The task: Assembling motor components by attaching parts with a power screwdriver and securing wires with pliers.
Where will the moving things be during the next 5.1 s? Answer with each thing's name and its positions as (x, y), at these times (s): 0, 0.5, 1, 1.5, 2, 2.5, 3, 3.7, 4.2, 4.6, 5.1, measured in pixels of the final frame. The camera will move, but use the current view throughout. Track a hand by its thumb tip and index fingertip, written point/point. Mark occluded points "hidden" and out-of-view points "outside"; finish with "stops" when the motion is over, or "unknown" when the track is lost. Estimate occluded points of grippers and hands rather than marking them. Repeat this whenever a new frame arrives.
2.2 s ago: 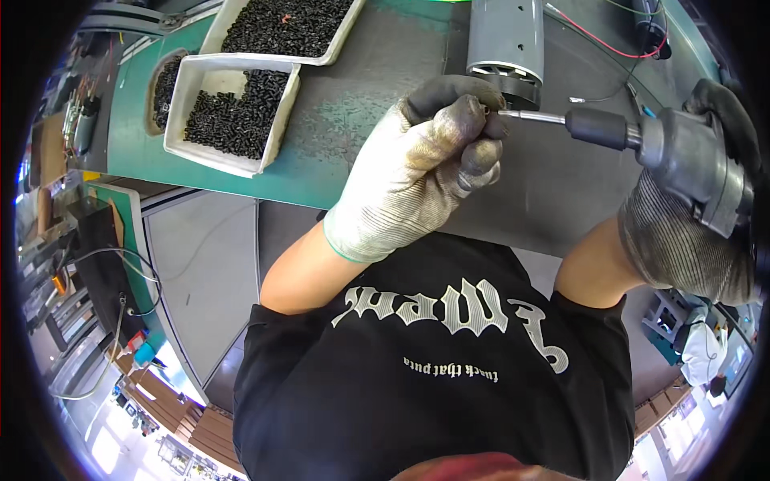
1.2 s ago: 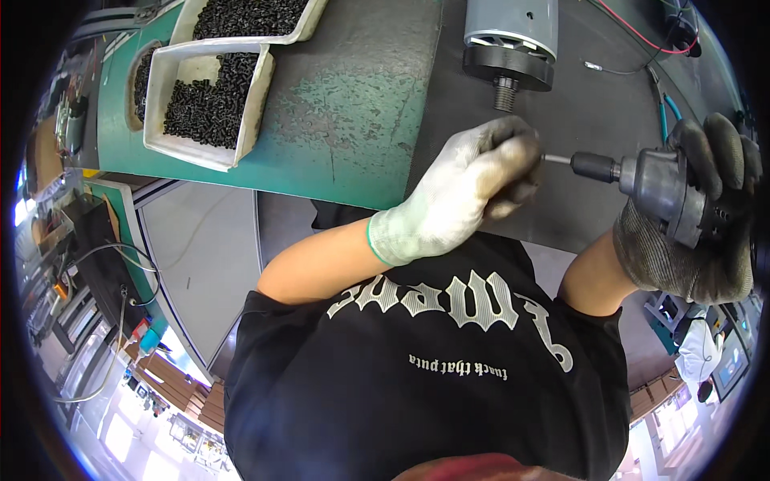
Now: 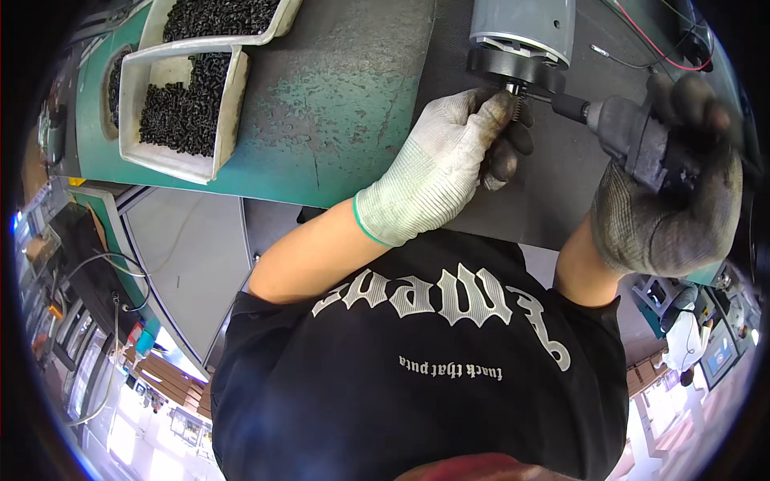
grey power screwdriver: (638, 138) (711, 238) (681, 187) (685, 194) outside (545, 472) (633, 280) (463, 135) (733, 250) hidden hidden
grey cylindrical motor with wires: (521, 34) (521, 1) (513, 2) (513, 2) (513, 2) (513, 2) (517, 26) (513, 26) (519, 21) outside outside
left hand: (514, 93)/(524, 120) (525, 120)/(493, 101) (150, 92)/(145, 87) (152, 87)/(143, 75) (483, 147)/(521, 117) (509, 119)/(536, 135) (496, 83)/(534, 117) (511, 99)/(531, 125) (508, 110)/(482, 107) (320, 99)/(301, 88) (117, 87)/(111, 82)

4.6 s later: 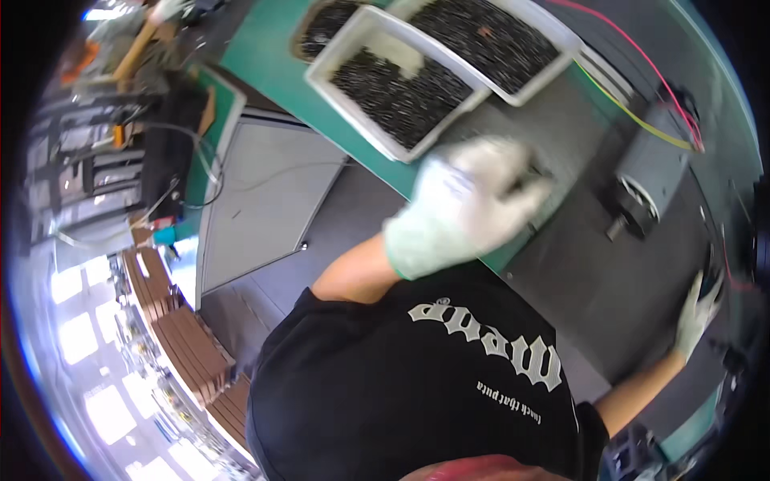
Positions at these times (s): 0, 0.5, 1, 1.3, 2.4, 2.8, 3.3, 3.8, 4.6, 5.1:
grey cylindrical motor with wires: (652, 168) (652, 168) (652, 168) (652, 168) (652, 168) (644, 146) (700, 213) (689, 287) (692, 208) (729, 116)
blue-handled pliers: (710, 265) (706, 284) (706, 291) (712, 322) (685, 280) (703, 183) (724, 317) (719, 349) (702, 254) (702, 254)
left hand: (525, 170)/(510, 152) (322, 19)/(315, 10) (307, 10)/(304, 5) (293, 13)/(298, 14) (665, 204)/(666, 203) (644, 72)/(622, 68) (713, 252)/(743, 160) (645, 340)/(727, 291) (664, 375)/(687, 370) (214, 109)/(223, 103)
right hand: (703, 278)/(724, 272) (698, 288)/(713, 287) (699, 291)/(712, 295) (710, 309)/(712, 310) (676, 282)/(710, 244) (702, 192)/(695, 180) (693, 340)/(710, 278) (718, 383)/(744, 297) (714, 210)/(716, 186) (673, 8)/(669, 4)

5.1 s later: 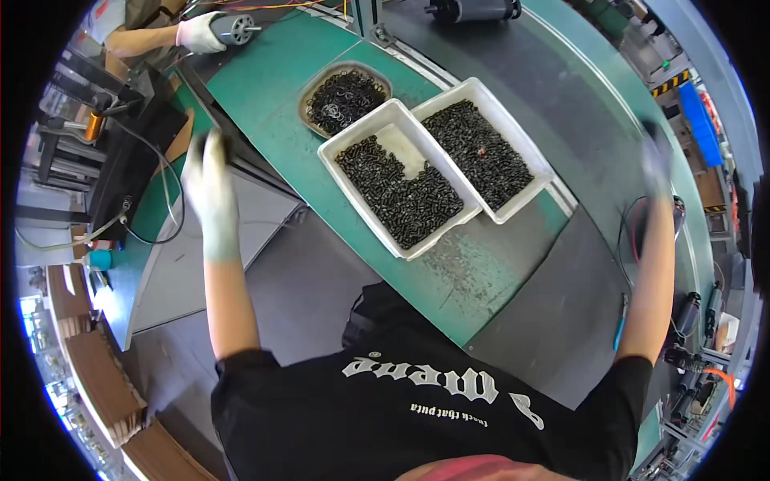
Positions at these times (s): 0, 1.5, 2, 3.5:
grey power screwdriver: (680, 358) (680, 358) (680, 358) (610, 393)
grey cylindrical motor with wires: (664, 216) (677, 276) stops
grey cylindrical motor with wires: (475, 8) (593, 270) stops
left hand: (230, 143)/(236, 139) (491, 127)/(485, 108) (478, 121)/(483, 104) (479, 119)/(476, 95)
right hand: (639, 135)/(636, 129) (552, 319)/(549, 334) (651, 391)/(657, 390) (612, 405)/(634, 376)

